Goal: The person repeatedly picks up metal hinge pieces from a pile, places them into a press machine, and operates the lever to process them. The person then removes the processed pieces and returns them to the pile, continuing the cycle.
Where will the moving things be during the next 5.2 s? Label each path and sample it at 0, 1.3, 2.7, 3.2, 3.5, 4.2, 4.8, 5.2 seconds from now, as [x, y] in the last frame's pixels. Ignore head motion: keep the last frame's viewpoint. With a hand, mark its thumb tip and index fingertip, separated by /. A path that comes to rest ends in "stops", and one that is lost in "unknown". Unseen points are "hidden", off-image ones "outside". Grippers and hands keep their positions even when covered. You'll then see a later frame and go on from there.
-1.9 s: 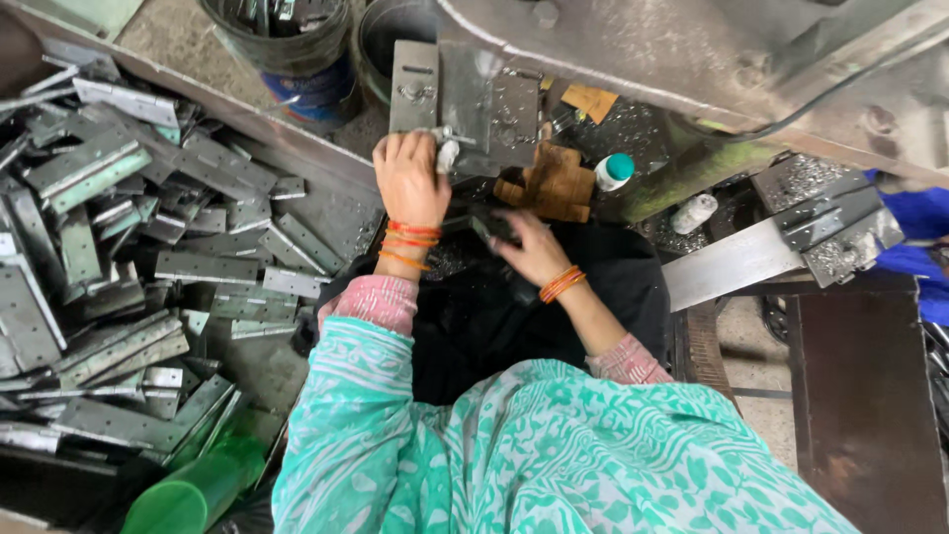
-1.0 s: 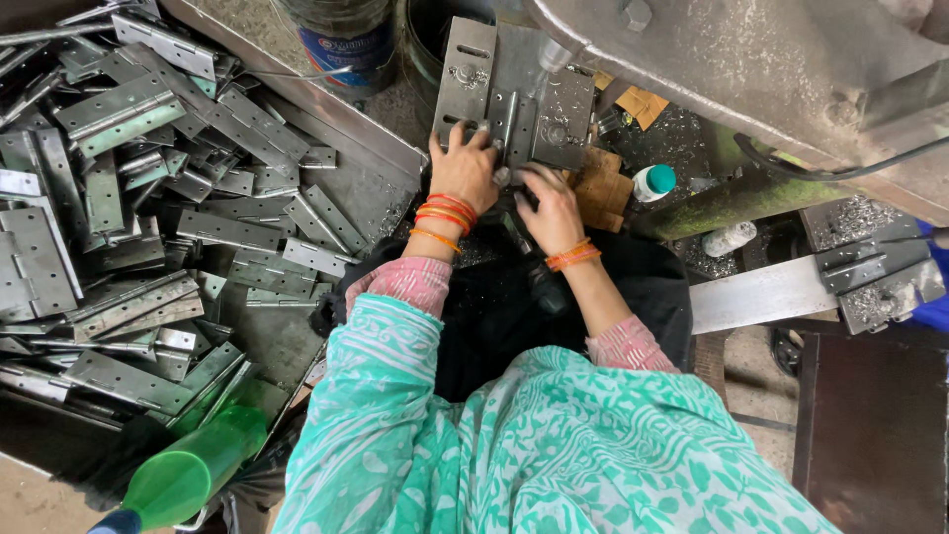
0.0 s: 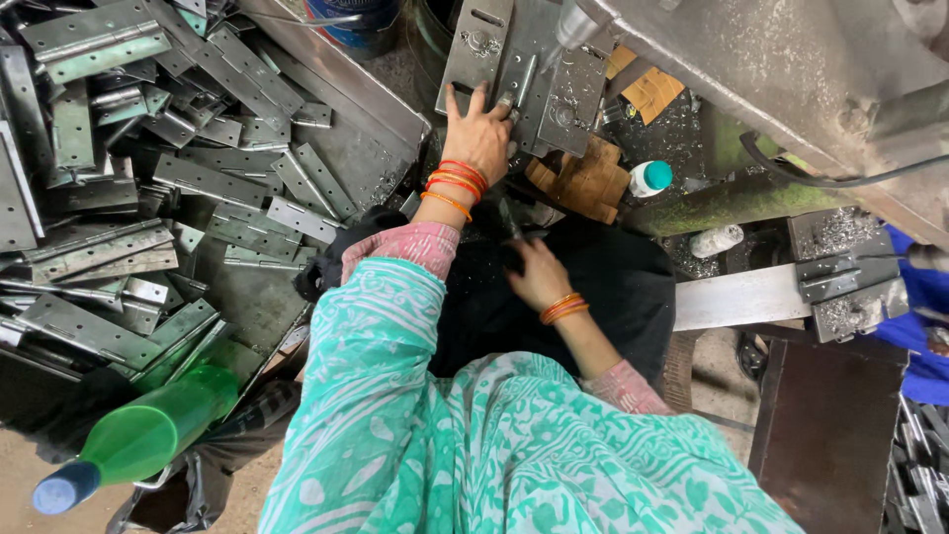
bent metal lever with dark grip: [516, 255] [508, 278] [514, 244] [564, 302] stops
steel hinge with holes: [525, 85] [513, 67] [555, 34] stops
left hand: [511, 146]/[507, 122] [518, 112]/[509, 103] [493, 122]/[491, 93] [447, 274]/[405, 226] outside unknown
right hand: [506, 274]/[508, 243] [499, 290]/[502, 259] [507, 263]/[509, 234] [717, 356]/[752, 303] outside [743, 454]/[752, 411] outside outside

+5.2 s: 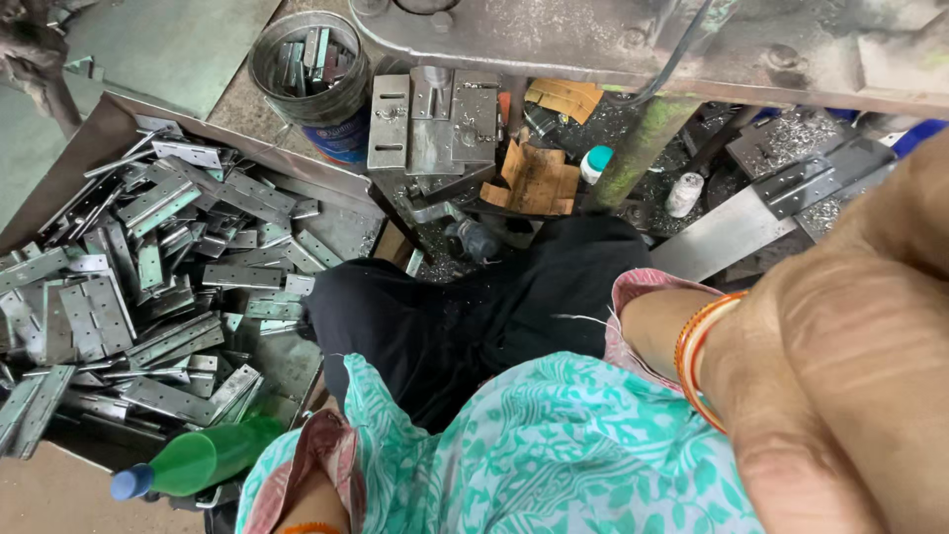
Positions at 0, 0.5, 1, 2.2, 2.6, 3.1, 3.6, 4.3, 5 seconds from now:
steel hinge with holes: [300, 283] [300, 283] [300, 283] [316, 268] [307, 249] [366, 151] [433, 133] [457, 119] [433, 120]
left hand: [274, 379]/[175, 315] [250, 349]/[191, 325] [328, 346]/[312, 329] [309, 285]/[314, 261] [298, 271]/[301, 251] [359, 178]/[340, 154] [452, 194]/[443, 178] [441, 192]/[448, 185] [456, 178]/[453, 180]
right hand: [730, 291]/[703, 224] [572, 244]/[562, 213] [495, 289]/[488, 255] [491, 286]/[488, 240] [492, 283]/[489, 236] [486, 276]/[485, 229] [480, 275]/[476, 227] [491, 289]/[497, 241] [487, 283]/[500, 240]

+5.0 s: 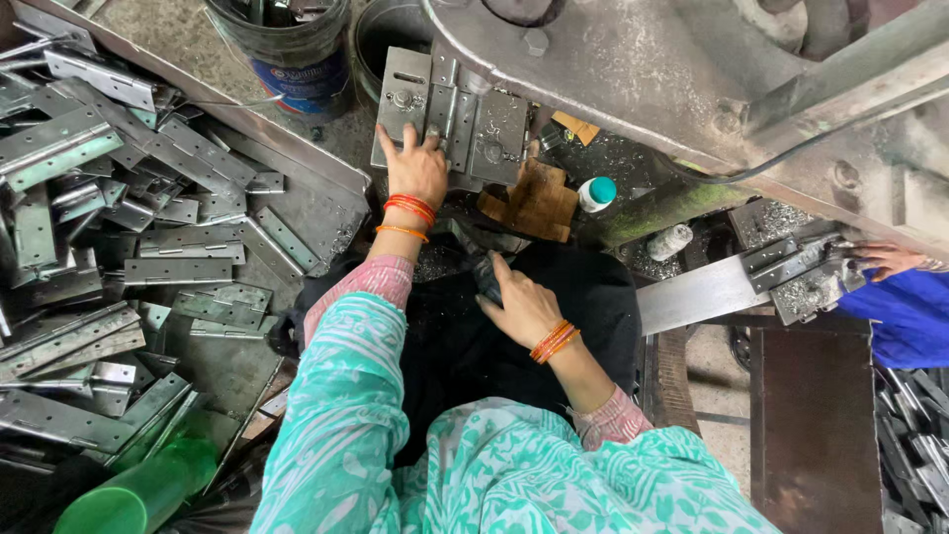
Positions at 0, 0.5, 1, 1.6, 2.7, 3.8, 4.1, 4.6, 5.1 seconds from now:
bent metal lever with dark grip: [486, 277] [486, 301] [480, 320] [480, 311] [483, 296] [494, 283] [494, 283] [485, 315] [485, 288]
steel hinge with holes: [452, 122] [454, 122] [455, 111] [457, 101] [444, 158] [456, 152] [442, 150] [456, 143] [450, 123]
left hand: [440, 160]/[432, 160] [443, 158]/[439, 152] [445, 153]/[442, 144] [443, 130]/[444, 114] [430, 202]/[422, 195] [418, 156]/[414, 132] [447, 208]/[433, 178] [439, 189]/[443, 173] [444, 164]/[440, 162]
right hand: [483, 307]/[498, 253] [483, 335]/[493, 274] [470, 345]/[481, 287] [475, 344]/[482, 283] [475, 323]/[488, 271] [465, 210]/[455, 178] [464, 227]/[459, 193] [470, 333]/[478, 281] [481, 324]/[475, 273]

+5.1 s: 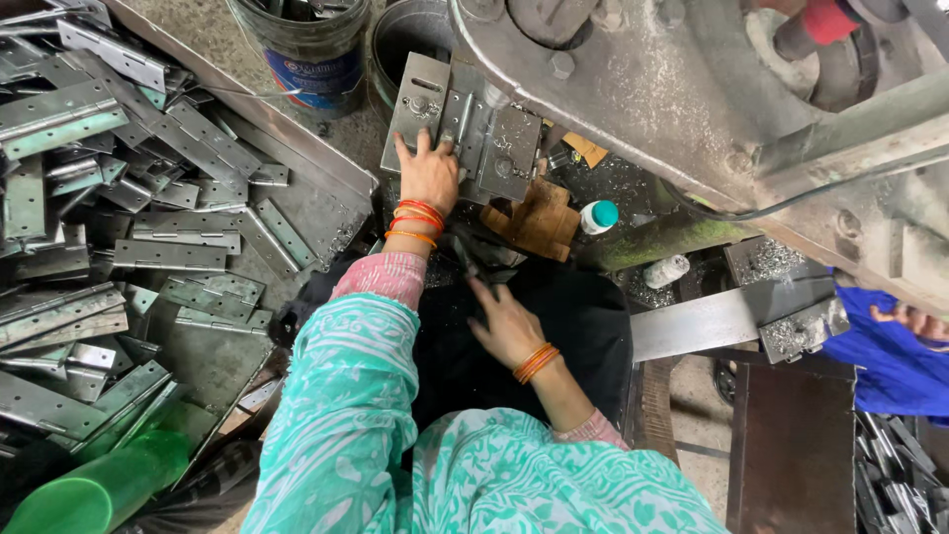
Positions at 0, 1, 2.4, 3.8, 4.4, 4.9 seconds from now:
bent metal lever with dark grip: [482, 294] [467, 317] [472, 314] [482, 296] [474, 319] [469, 325]
steel hinge with holes: [464, 126] [461, 104] [449, 128] hidden hidden hidden
steel hinge with holes: [277, 234] [277, 234] [277, 234] [460, 144] [459, 115] [460, 122]
left hand: [452, 166]/[447, 164] [458, 158]/[448, 145] [286, 277]/[257, 266] [443, 203]/[441, 178] [451, 190]/[442, 173] [451, 171]/[445, 160]
right hand: [474, 330]/[473, 278] [466, 350]/[455, 296] [474, 333]/[466, 283] [471, 322]/[481, 260] [461, 344]/[467, 289] [460, 348]/[461, 295]

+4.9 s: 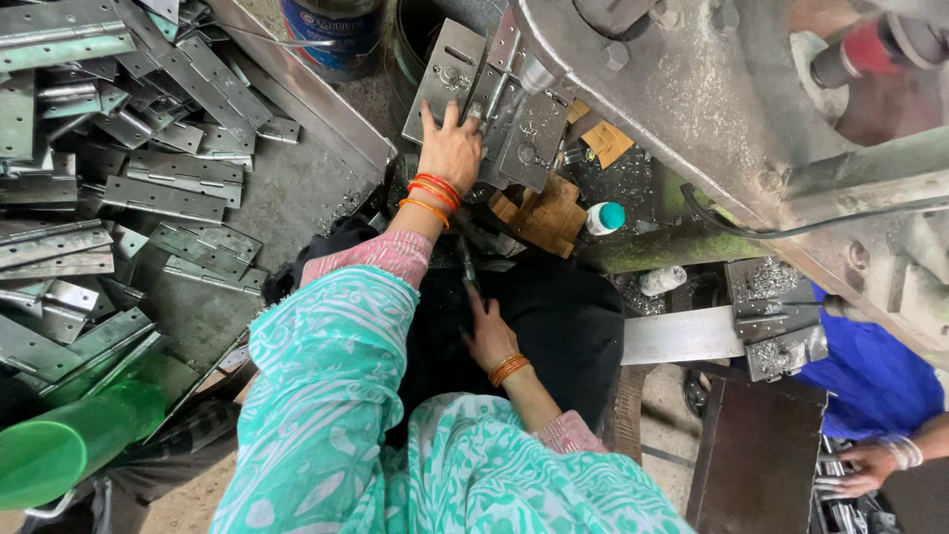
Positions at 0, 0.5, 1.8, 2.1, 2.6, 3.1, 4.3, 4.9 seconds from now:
bent metal lever with dark grip: [474, 307] [482, 289] [484, 292] [496, 284] [514, 279] [520, 283] stops
steel hinge with holes: [495, 101] [495, 97] [506, 76] [490, 125] [493, 117] [492, 126] [542, 155] [507, 128]
left hand: [479, 149]/[474, 137] [477, 142]/[476, 131] [488, 123]/[480, 114] [464, 188]/[463, 170] [466, 181]/[459, 166] [466, 168]/[453, 164] [501, 143]/[499, 125] [472, 184]/[475, 156]
right hand: [462, 329]/[470, 276] [473, 314]/[479, 262] [472, 319]/[474, 267] [477, 306]/[484, 254] [483, 307]/[491, 257] [482, 311]/[486, 263] [547, 188]/[565, 177] [493, 203]/[501, 157]

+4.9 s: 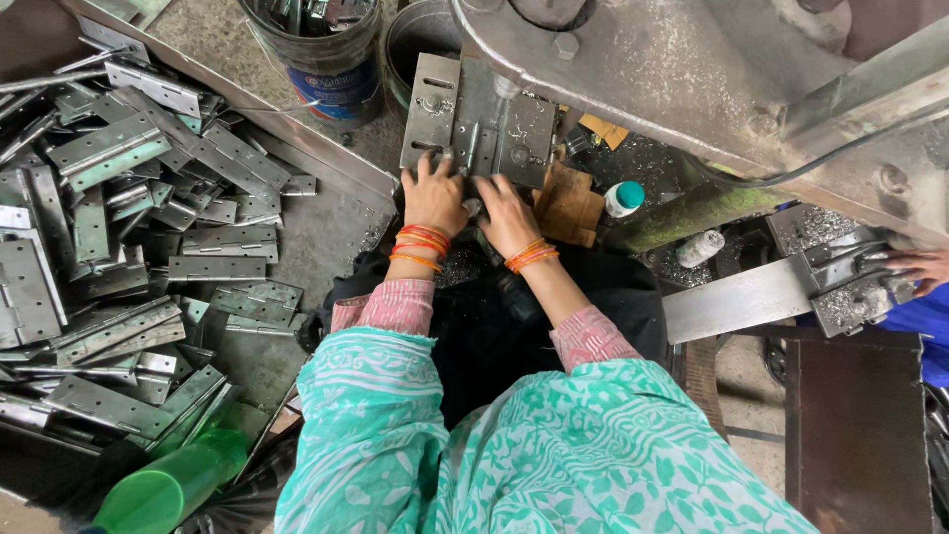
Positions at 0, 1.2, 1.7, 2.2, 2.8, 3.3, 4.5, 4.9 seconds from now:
bent metal lever with dark grip: [516, 297] [491, 304] [487, 294] [480, 287] [491, 310] [466, 318] [465, 308] [471, 291]
steel hinge with holes: [474, 151] [474, 119] [475, 118] [473, 91] [483, 92] [470, 100] stops
steel hinge with holes: [259, 301] [259, 301] [259, 301] [259, 301] [259, 301] [259, 301] [260, 304] [327, 172]
left hand: [461, 209]/[458, 181] [464, 168]/[459, 160] [470, 159]/[464, 154] [475, 155]/[463, 148] [479, 149]/[467, 136] [312, 300]/[294, 282] [261, 297]/[223, 316] [350, 191]/[299, 166]
right hand: [482, 222]/[478, 178] [480, 323]/[479, 292] [479, 313]/[483, 283] [482, 302]/[482, 268] [488, 322]/[487, 293] [472, 306]/[474, 280] [467, 306]/[469, 279] [467, 299]/[470, 271]

